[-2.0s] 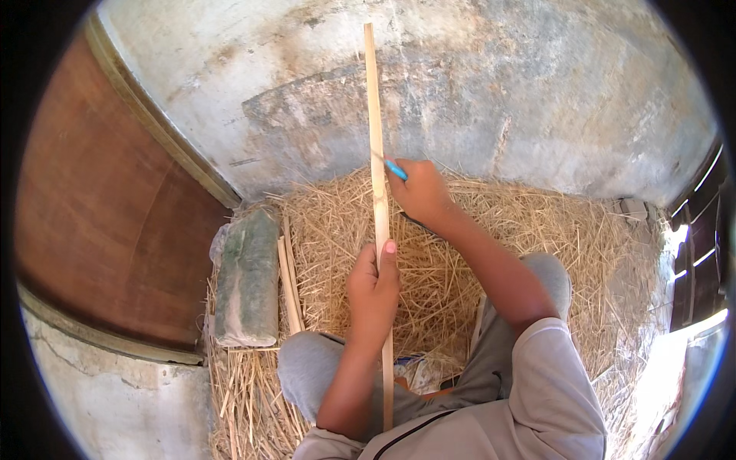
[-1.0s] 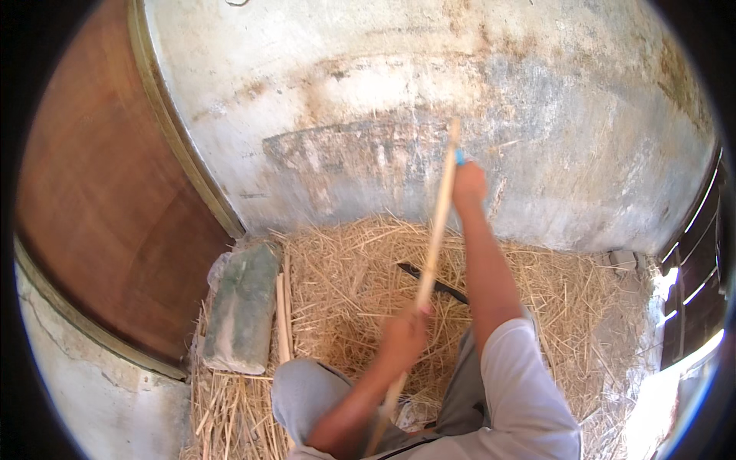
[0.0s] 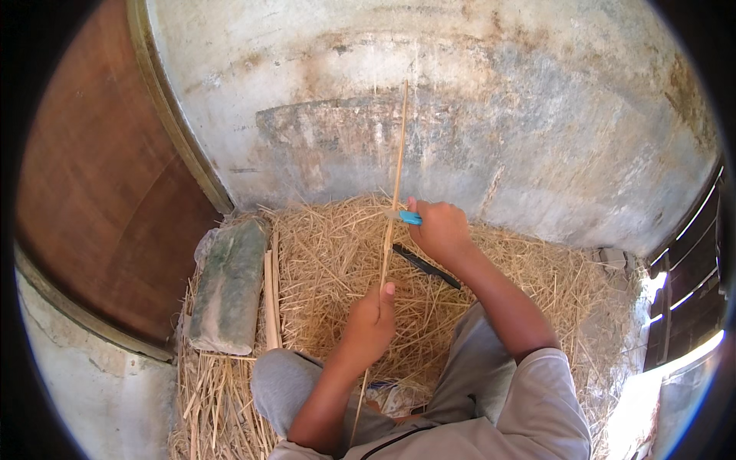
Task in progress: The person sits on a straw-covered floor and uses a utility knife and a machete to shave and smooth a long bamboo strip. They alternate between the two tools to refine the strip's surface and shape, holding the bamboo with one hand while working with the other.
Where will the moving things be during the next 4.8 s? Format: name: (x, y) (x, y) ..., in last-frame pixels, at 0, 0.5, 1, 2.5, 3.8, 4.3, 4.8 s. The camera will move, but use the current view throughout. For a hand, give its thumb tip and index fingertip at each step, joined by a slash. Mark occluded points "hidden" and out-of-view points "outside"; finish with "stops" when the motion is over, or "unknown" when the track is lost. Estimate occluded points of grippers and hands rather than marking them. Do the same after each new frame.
long bamboo strip: (385, 262) (406, 275) (382, 276) (372, 279) (433, 302) (437, 311) (388, 284)
blue utility knife: (412, 219) (438, 194) (404, 219) (396, 216) (490, 183) (499, 196) (458, 250)
left hand: (390, 288)/(389, 310) (408, 305)/(401, 322) (389, 292)/(383, 311) (374, 314)/(368, 309) (414, 364)/(404, 356) (410, 374)/(400, 364) (388, 321)/(379, 325)
right hand: (408, 205)/(423, 226) (439, 191)/(448, 211) (409, 209)/(418, 226) (398, 208)/(405, 216) (497, 184)/(494, 193) (504, 206)/(503, 209) (452, 265)/(466, 268)

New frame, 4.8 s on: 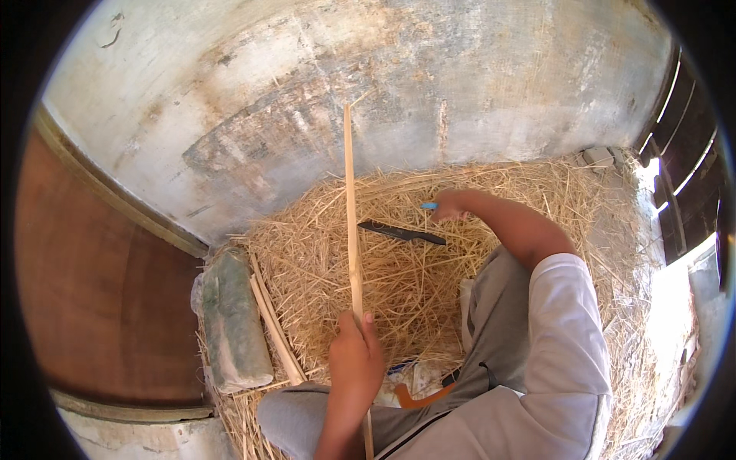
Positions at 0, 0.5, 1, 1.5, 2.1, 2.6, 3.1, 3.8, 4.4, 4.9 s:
long bamboo strip: (355, 278) (355, 260) (355, 259) (350, 264) (335, 262) (338, 255) (360, 255) (373, 255) stops
blue utility knife: (431, 206) (450, 256) stops
black machete: (403, 233) (403, 233) (404, 234) (418, 210) (390, 63) (333, 215) (388, 135) (416, 153) (386, 129) (416, 110)
left hand: (368, 317)/(361, 323) (367, 302)/(360, 305) (370, 302)/(360, 301) (364, 287)/(365, 299) (338, 273)/(329, 248) (358, 305)/(333, 269) (374, 324)/(352, 282) (383, 324)/(365, 283) (384, 313)/(369, 277) (384, 314)/(362, 284)
right hand: (432, 222)/(449, 220) (436, 237)/(446, 230) (430, 257)/(441, 246) (447, 210)/(451, 213) (425, 118)/(428, 127) (383, 211)/(383, 198) (420, 166)/(431, 169) (436, 171)/(450, 174) (410, 154)/(423, 159) (429, 141)/(440, 152)

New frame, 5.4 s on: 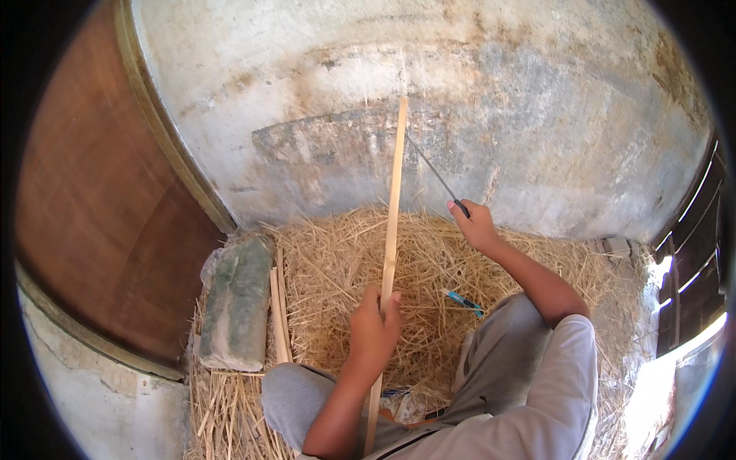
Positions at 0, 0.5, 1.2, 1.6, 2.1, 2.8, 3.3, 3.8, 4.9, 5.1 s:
long bamboo strip: (389, 267) (367, 263) (358, 264) (355, 264) (359, 268) (360, 265) (363, 281) stops
black machete: (437, 175) (389, 220) (372, 243) (354, 249) (350, 254) (348, 279) (337, 266) (342, 260) (343, 264) (352, 248)
left hand: (397, 296)/(389, 303) (373, 284)/(367, 275) (365, 286)/(358, 271) (361, 288)/(351, 275) (363, 292)/(353, 275) (364, 293)/(359, 286) (365, 292)/(364, 293) (368, 293)/(368, 293) (366, 295)/(367, 300) (368, 297)/(368, 302)
right hand: (450, 205)/(460, 221) (422, 236)/(433, 240) (413, 268)/(419, 265) (397, 268)/(410, 263) (395, 277)/(408, 266) (386, 276)/(401, 263) (384, 284)/(403, 270) (380, 277)/(399, 265) (384, 283)/(405, 270) (385, 271)/(407, 265)

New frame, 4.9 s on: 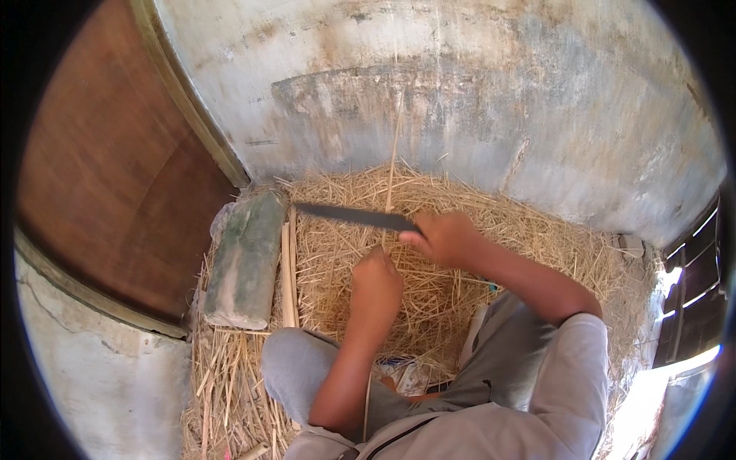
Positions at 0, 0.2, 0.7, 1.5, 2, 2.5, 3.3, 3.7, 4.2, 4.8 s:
long bamboo strip: (383, 239) (383, 235) (380, 236) (396, 245) (393, 237) (385, 230) (381, 220) (382, 227) (382, 225) (380, 221)
black machete: (362, 217) (372, 201) (384, 185) (390, 221) (434, 168) (422, 133) (355, 240) (368, 208) (355, 240) (353, 238)
left hand: (384, 252)/(384, 258) (386, 254)/(385, 260) (382, 255)/(382, 263) (395, 272)/(392, 272) (393, 259)/(391, 265) (390, 248)/(380, 258) (382, 237)/(382, 252) (379, 238)/(382, 254) (378, 242)/(383, 258) (378, 246)/(378, 264)
right hand: (405, 241)/(427, 229) (407, 228)/(429, 224) (413, 208)/(435, 211) (423, 208)/(436, 199) (453, 183)/(469, 201) (446, 179)/(449, 202) (408, 246)/(419, 234) (411, 237)/(423, 231) (403, 248)/(417, 238) (402, 236)/(419, 227)

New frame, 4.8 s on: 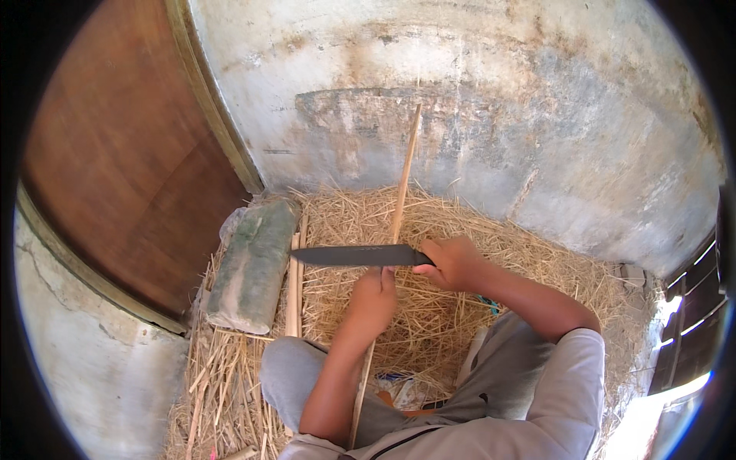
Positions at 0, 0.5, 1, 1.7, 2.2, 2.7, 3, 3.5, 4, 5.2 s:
long bamboo strip: (393, 242) (398, 255) (381, 258) (385, 255) (385, 253) (388, 250) (389, 255) (392, 255) (399, 261) (395, 251)
black machete: (366, 255) (383, 227) (369, 248) (371, 226) (370, 231) (379, 205) (382, 217) (411, 199) (407, 200) (385, 226)
left hand: (389, 265)/(387, 282) (393, 268)/(394, 287) (384, 256)/(386, 275) (385, 261)/(386, 282) (383, 254)/(388, 274) (382, 253)/(389, 274) (390, 264)/(390, 286) (392, 263)/(390, 286) (396, 274)/(396, 295) (398, 257)/(400, 275)
right hand: (413, 257)/(429, 250) (420, 250)/(436, 244) (417, 262)/(429, 249) (414, 254)/(429, 249) (414, 257)/(430, 250) (416, 239)/(434, 235) (418, 241)/(435, 236) (433, 220)/(446, 222) (437, 227)/(446, 225) (427, 249)/(441, 242)

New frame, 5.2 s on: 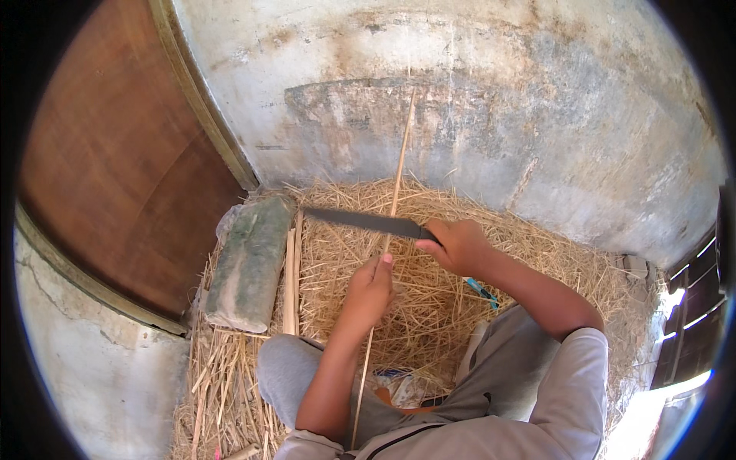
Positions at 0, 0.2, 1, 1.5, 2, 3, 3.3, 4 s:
long bamboo strip: (385, 248) (387, 250) (384, 263) (381, 262) (390, 263) (409, 268) (409, 277) (390, 255)
black machete: (375, 223) (378, 214) (365, 250) (379, 198) (402, 177) (443, 150) (400, 230) (466, 172)
left hand: (388, 255)/(391, 273) (390, 257)/(391, 274) (384, 262)/(386, 283) (385, 268)/(383, 286) (392, 272)/(389, 289) (407, 287)/(399, 302) (406, 292)/(400, 308) (396, 274)/(386, 285)
right hand: (419, 246)/(435, 239) (417, 238)/(435, 234) (414, 245)/(432, 238) (416, 230)/(435, 224) (422, 221)/(442, 216) (458, 198)/(470, 197) (448, 216)/(459, 210) (471, 189)/(476, 198)

